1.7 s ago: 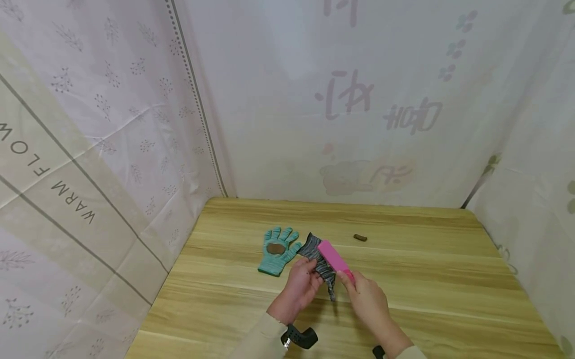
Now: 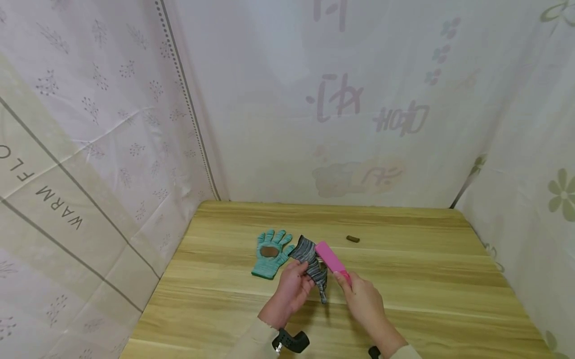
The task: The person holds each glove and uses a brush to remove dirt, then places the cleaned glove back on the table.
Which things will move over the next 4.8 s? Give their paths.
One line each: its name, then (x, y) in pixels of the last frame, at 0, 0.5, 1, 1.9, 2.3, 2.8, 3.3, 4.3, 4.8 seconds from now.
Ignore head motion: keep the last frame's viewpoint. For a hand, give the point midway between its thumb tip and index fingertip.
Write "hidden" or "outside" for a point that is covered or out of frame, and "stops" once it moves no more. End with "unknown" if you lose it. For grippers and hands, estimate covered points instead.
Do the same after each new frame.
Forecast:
pink brush: (332, 261) (334, 261) (326, 261) (325, 264) (328, 263) (331, 263) (332, 263) (320, 262) (325, 263)
right hand: (349, 280) (352, 280) (344, 281) (343, 283) (346, 282) (348, 282) (350, 282) (333, 277) (343, 283)

